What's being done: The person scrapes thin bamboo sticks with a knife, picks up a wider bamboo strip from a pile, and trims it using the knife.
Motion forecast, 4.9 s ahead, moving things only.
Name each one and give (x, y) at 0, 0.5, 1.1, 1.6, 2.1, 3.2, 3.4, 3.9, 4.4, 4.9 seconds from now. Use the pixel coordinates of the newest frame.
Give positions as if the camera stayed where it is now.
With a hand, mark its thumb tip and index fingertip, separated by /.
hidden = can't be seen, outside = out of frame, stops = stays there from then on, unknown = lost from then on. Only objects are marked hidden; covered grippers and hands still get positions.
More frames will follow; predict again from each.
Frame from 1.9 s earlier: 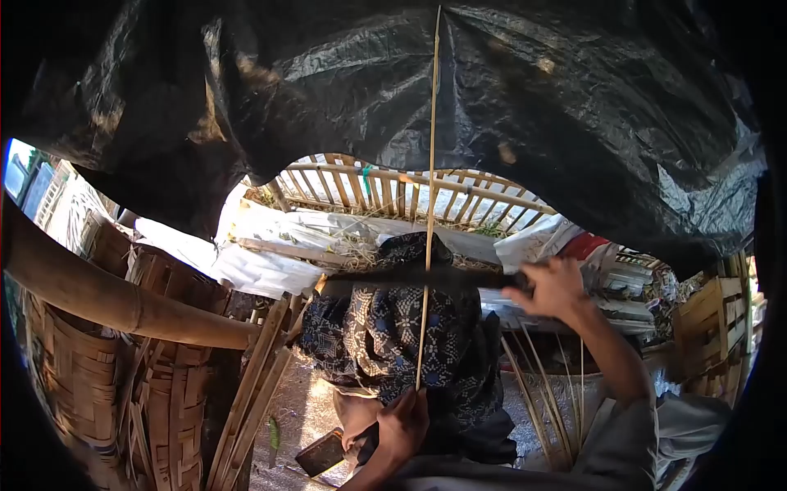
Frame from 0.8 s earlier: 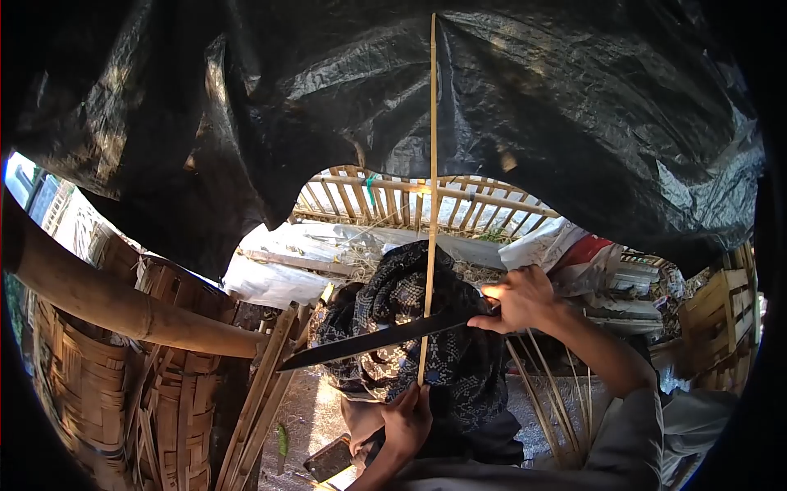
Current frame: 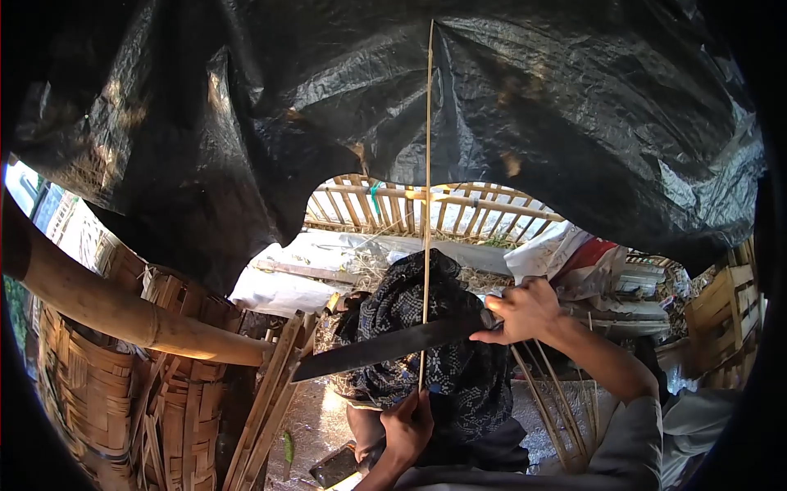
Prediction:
long dark-bladed knife: (403, 342) (411, 352) (406, 354) (419, 319) (523, 263) (376, 260) (363, 273) (365, 266) (470, 241) (385, 293)
long thin bamboo stick: (428, 216) (437, 213) (439, 213) (436, 208) (410, 189) (412, 207) (408, 207) (414, 215) (415, 200) (410, 226)
left hand: (425, 393)/(423, 392) (429, 392)/(422, 389) (428, 394)/(422, 390) (418, 396)/(413, 391) (388, 354)/(401, 360) (399, 296)/(403, 322) (395, 303)/(403, 329) (403, 316)/(414, 344) stops
right hand: (476, 339)/(503, 312) (483, 337)/(509, 308) (479, 349)/(494, 320) (475, 372)/(492, 348) (508, 353)/(513, 370) (442, 323)/(455, 309) (426, 334)/(446, 316) (428, 334)/(447, 316) (463, 337)/(473, 340) (441, 355)/(458, 335)

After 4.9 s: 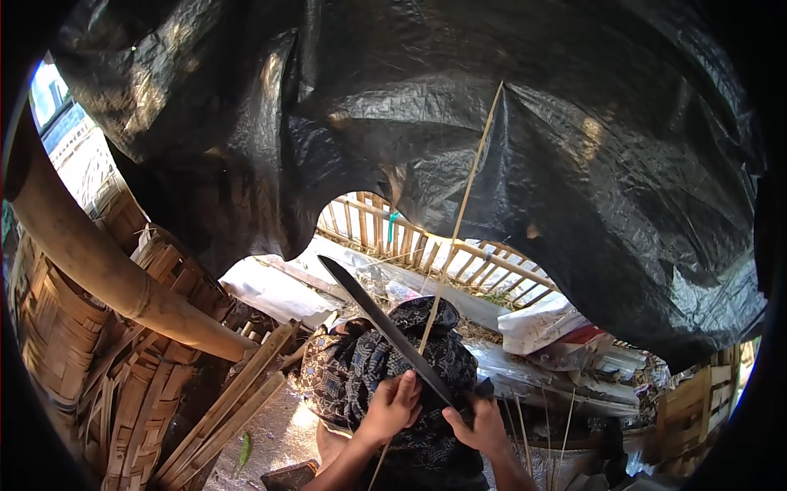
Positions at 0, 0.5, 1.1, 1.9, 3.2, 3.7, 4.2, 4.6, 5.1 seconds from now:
long dark-bladed knife: (396, 338) (423, 293) (414, 320) (416, 272) (437, 319) (405, 321) (403, 309) (407, 309) (388, 354)
long thin bamboo stick: (441, 282) (441, 285) (443, 274) (436, 257) (439, 277) (429, 285) stops
left hand: (411, 370)/(414, 397) (413, 370)/(420, 396) (412, 369)/(414, 397) (415, 375)/(413, 395) (399, 392)/(407, 409) (393, 389)/(397, 414) (394, 391)/(392, 410) stops
right hand: (437, 410)/(455, 393) (467, 355)/(490, 350) (462, 370)/(480, 359) (473, 315)/(492, 318) (467, 399)/(472, 389) (459, 385)/(474, 370) (451, 372)/(460, 359) (465, 343)/(486, 334) (454, 383)/(475, 366)

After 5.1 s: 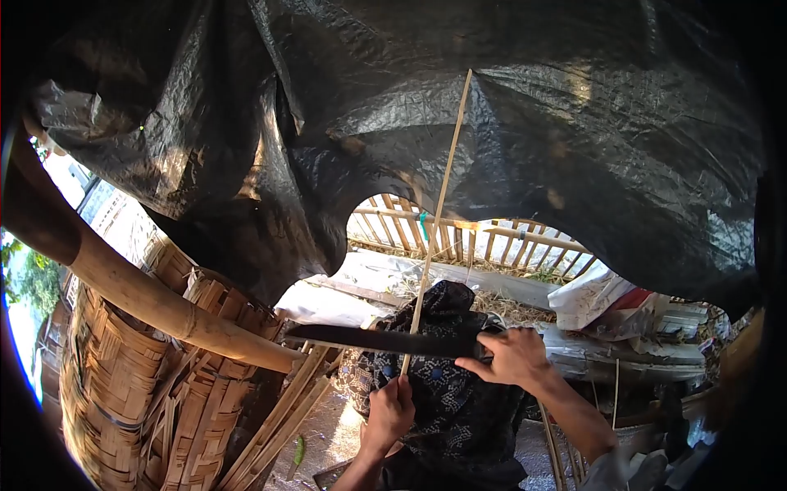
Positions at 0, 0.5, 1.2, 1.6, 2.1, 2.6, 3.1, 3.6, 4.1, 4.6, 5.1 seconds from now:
long dark-bladed knife: (396, 342) (384, 332) (386, 367) (395, 368) (407, 309) (408, 327) (400, 364) (400, 350) (408, 334) (415, 318) (393, 388)
long thin bamboo stick: (425, 273) (419, 276) (426, 286) (429, 285) (429, 286) (431, 284) (435, 281) (436, 291) (428, 310) (418, 297) (436, 287)
left hand: (405, 377)/(406, 391) (399, 373)/(399, 387) (406, 378)/(409, 370) (411, 379)/(412, 381) (408, 385)/(408, 396) (416, 387)/(411, 394) (419, 392)/(413, 397) (417, 394)/(413, 399) (391, 410)/(402, 427) (357, 443)/(366, 456) (410, 421)/(412, 418)
right hand: (461, 365)/(488, 347) (447, 360)/(476, 342) (448, 371)/(486, 345) (461, 379)/(496, 346) (474, 331)/(505, 309) (475, 342)/(505, 316) (467, 380)/(490, 348) (474, 373)/(504, 351) (471, 364)/(505, 352) (473, 368)/(499, 361) (460, 408)/(494, 378)

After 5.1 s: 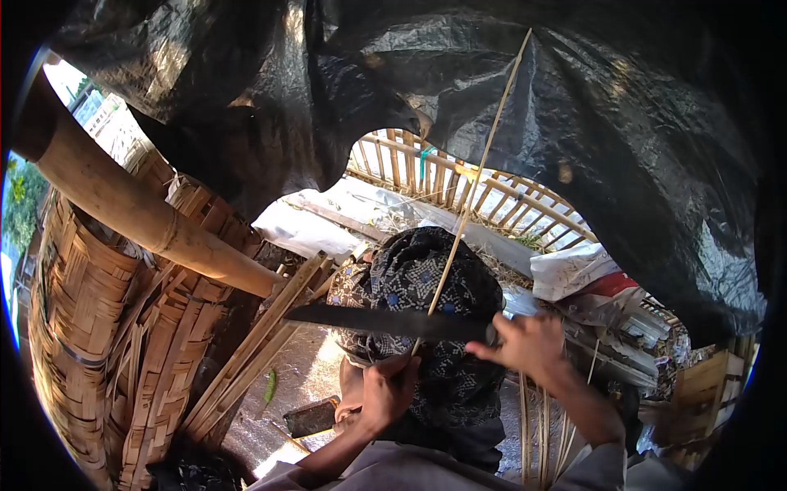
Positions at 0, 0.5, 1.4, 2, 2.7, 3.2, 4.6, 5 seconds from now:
long dark-bladed knife: (400, 323) (392, 330) (426, 268) (417, 285) (478, 203) (476, 202) (504, 173) (413, 278)
long thin bamboo stick: (465, 216) (475, 212) (468, 206) (469, 198) (466, 201) (470, 197) (451, 220) (438, 224)
left hand: (418, 362)/(418, 359) (409, 367)/(412, 357) (408, 366)/(408, 360) (402, 364)/(403, 362) (399, 372)/(404, 365) (399, 375)/(402, 372) (356, 382)/(355, 385) (355, 383)/(352, 375)
right hand: (472, 352)/(505, 324) (468, 351)/(504, 325) (490, 307)/(520, 285) (483, 329)/(513, 310) (523, 247)/(546, 265) (524, 240)/(546, 249) (537, 217)/(545, 239) (494, 321)/(515, 305)

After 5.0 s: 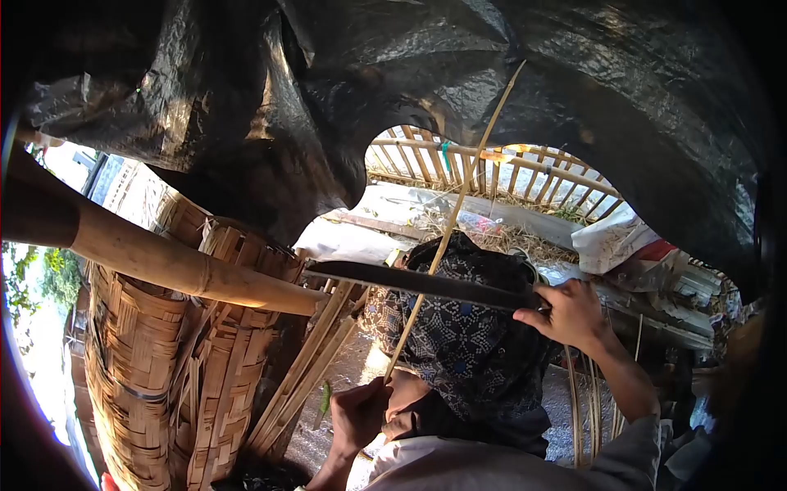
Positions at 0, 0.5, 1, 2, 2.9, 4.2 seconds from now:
long dark-bladed knife: (430, 286) (400, 379) (415, 361) (482, 250) (561, 189) (595, 272)
long thin bamboo stick: (449, 227) (460, 268) (465, 278) (462, 266) (463, 245) (552, 199)
left hand: (385, 390)/(383, 383) (409, 398)/(418, 403) (411, 402)/(425, 403) (406, 416)/(413, 413) (365, 408)/(370, 408) (474, 359)/(478, 375)
right hand: (514, 320)/(539, 299) (477, 395)/(513, 358) (492, 377)/(531, 355) (529, 277)/(558, 275) (586, 234)/(590, 256) (590, 332)/(566, 354)

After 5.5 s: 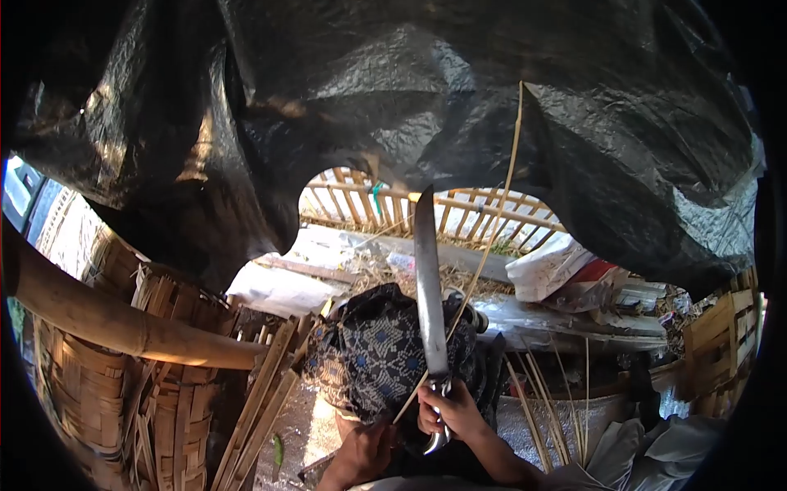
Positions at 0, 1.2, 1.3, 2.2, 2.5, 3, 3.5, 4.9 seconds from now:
long dark-bladed knife: (430, 313) (431, 312) (409, 317) (392, 352) (395, 393) (394, 383) (384, 409) (386, 404)
long thin bamboo stick: (483, 260) (437, 274) (440, 281) (439, 290) (447, 281) (451, 272) (455, 280) (456, 280)
left hand: (393, 436)/(385, 432) (380, 413)/(382, 434) (390, 409)/(391, 431) (394, 408)/(397, 427) (396, 407)/(405, 428) (398, 410)/(403, 431) (401, 410)/(409, 425) (397, 411)/(406, 421)
right hand: (419, 391)/(424, 402) (439, 401)/(442, 411) (438, 414)/(453, 411) (464, 384)/(497, 363) (472, 397)/(502, 371) (475, 393)/(499, 365) (459, 421)/(496, 396) (464, 418)/(487, 393)

